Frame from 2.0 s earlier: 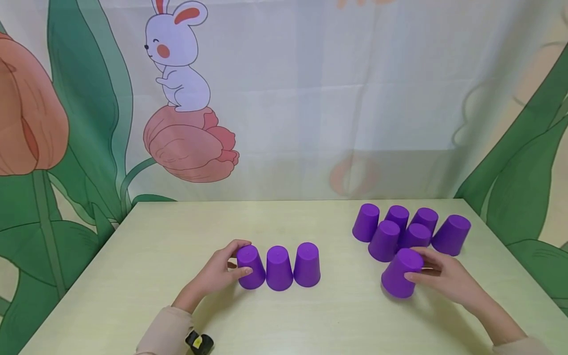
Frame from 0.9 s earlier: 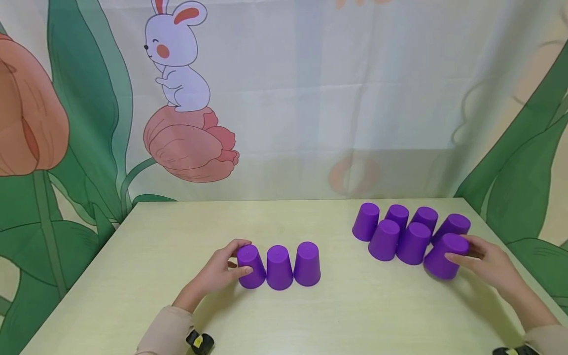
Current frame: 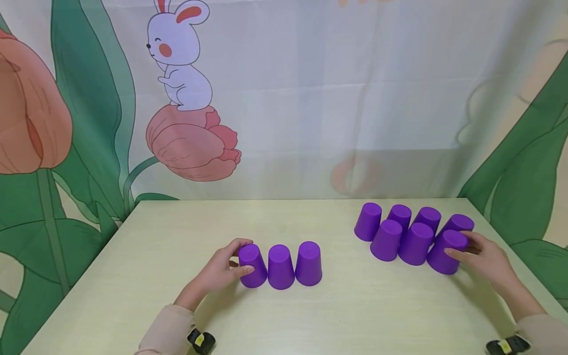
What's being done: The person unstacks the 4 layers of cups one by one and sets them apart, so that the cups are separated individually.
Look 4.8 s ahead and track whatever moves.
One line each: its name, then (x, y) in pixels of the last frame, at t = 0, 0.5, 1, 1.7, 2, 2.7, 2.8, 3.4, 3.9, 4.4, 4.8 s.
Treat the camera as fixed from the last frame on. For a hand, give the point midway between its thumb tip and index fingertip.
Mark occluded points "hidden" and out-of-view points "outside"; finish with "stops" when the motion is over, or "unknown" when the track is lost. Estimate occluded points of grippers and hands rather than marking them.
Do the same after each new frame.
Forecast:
purple plastic cup: (309, 263) (309, 263) (309, 263) (309, 263) (309, 263) (309, 263) (308, 264) (310, 265) (329, 264) (362, 264) (388, 264)
right hand: (438, 235) (444, 227) (411, 232) (364, 241) (343, 245) (312, 247) (311, 248) (308, 248) (327, 246) (359, 246) (385, 246)

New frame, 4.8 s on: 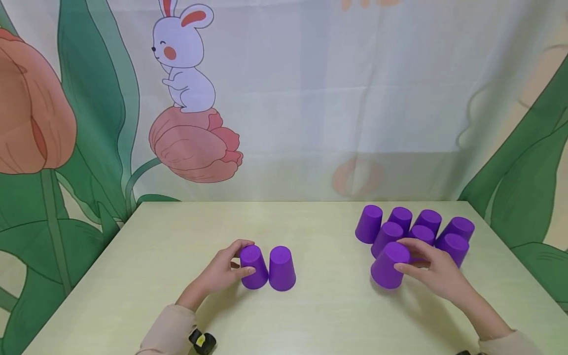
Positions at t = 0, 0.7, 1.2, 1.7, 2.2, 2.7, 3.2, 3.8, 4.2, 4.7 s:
purple plastic cup: (390, 265) (432, 268) (439, 273) (439, 274) (432, 275) (436, 268) stops
purple plastic cup: (281, 268) (281, 268) (281, 268) (281, 268) (281, 268) (281, 268) (281, 268) (281, 268) (282, 270) (293, 270)
right hand: (386, 247) (428, 248) (434, 252) (433, 254) (417, 241) (358, 244) (322, 250) (289, 254) (279, 254) (290, 255)

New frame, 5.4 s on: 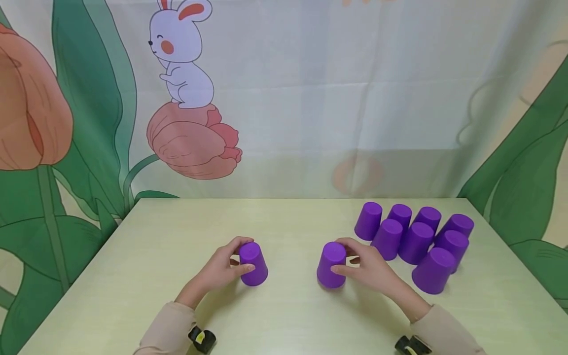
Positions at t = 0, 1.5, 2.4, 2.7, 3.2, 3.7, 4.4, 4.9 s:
purple plastic cup: (332, 265) (397, 268) (402, 266) stops
purple plastic cup: (253, 264) (253, 264) (253, 265) (253, 264) (253, 263) (253, 264) (301, 243) (337, 234)
left hand: (258, 247) (257, 247) (257, 248) (257, 247) (257, 247) (258, 247) (303, 228) (336, 219)
right hand: (328, 250) (391, 252) (398, 250) (401, 249) (408, 248) (398, 247) stops

